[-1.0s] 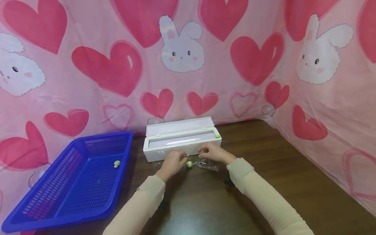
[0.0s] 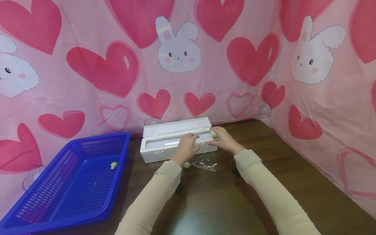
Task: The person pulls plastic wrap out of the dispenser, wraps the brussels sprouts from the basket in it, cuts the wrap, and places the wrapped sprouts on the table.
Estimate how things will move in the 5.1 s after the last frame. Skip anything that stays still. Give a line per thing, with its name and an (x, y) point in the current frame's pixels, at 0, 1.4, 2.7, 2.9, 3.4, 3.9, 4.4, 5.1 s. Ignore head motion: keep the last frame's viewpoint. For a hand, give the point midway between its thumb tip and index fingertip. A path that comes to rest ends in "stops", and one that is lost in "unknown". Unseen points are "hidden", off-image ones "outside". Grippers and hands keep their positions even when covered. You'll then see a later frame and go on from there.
green slide cutter: (215, 137) (216, 138) (215, 139) (215, 139) (210, 138) (189, 141) (164, 145) (158, 147)
left hand: (199, 141) (215, 138) (210, 140) (210, 141) (205, 142) (186, 144) (161, 147) (153, 148)

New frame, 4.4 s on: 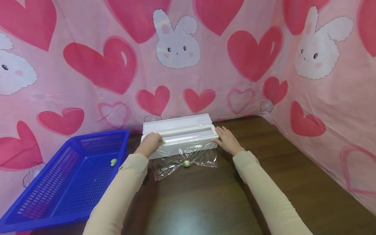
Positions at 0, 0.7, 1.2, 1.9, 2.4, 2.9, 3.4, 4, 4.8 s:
green slide cutter: (163, 142) (157, 144) (148, 146) (143, 146) (144, 144) hidden hidden hidden (143, 146)
left hand: (161, 145) (152, 146) (144, 147) (138, 148) (143, 147) (148, 148) (146, 149) (147, 153) (150, 169)
right hand: (214, 135) (215, 135) (214, 135) (214, 135) (213, 136) (209, 139) (210, 140) (212, 142) (218, 154)

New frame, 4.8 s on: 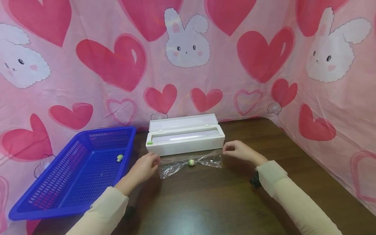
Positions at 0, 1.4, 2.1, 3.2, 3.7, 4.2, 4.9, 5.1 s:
left hand: (157, 166) (161, 177) (176, 166) (188, 166) (188, 167) (189, 165) (191, 169) (189, 170)
right hand: (224, 154) (221, 164) (210, 156) (193, 163) (194, 164) (195, 164) (194, 169) (194, 169)

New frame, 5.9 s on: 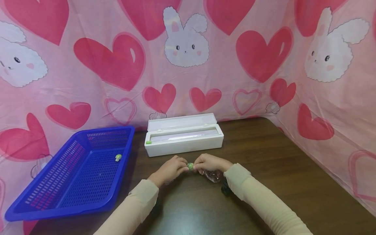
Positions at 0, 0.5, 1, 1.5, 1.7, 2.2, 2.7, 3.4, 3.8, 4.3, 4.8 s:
brussels sprout: (190, 167) (190, 167) (190, 167) (190, 169) (190, 170) (191, 168) (191, 164) (189, 159) (188, 160) (185, 159) (185, 159)
sheet of clear plastic wrap: (192, 168) (191, 168) (192, 168) (192, 170) (192, 170) (192, 169) (192, 165) (189, 160) stops
left hand: (187, 172) (186, 174) (187, 172) (186, 172) (186, 172) (187, 168) (188, 162) (186, 161) (185, 157) (182, 155) (182, 155)

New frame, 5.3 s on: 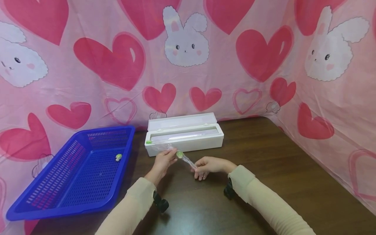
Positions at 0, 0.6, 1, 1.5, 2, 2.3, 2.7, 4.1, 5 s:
brussels sprout: (180, 155) (180, 155) (183, 158) (185, 159) (186, 162) (187, 166) (187, 166) (188, 160) (183, 158)
sheet of clear plastic wrap: (182, 157) (182, 158) (184, 160) (187, 161) (188, 164) (188, 167) (187, 166) (190, 162) (187, 162)
left hand: (176, 151) (176, 152) (180, 154) (183, 155) (178, 149) (175, 147) (172, 144) (185, 157) (182, 156)
right hand: (193, 174) (193, 174) (190, 164) (187, 164) (188, 167) (188, 171) (188, 172) (190, 167) (189, 164)

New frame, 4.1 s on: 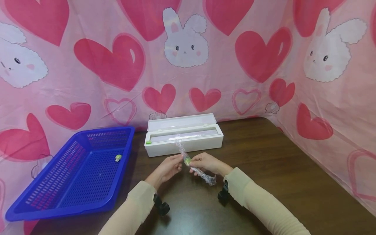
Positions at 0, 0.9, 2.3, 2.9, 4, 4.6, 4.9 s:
sheet of clear plastic wrap: (189, 163) (187, 162) (183, 154) (181, 154) (182, 153) stops
right hand: (189, 167) (189, 164) (186, 155) stops

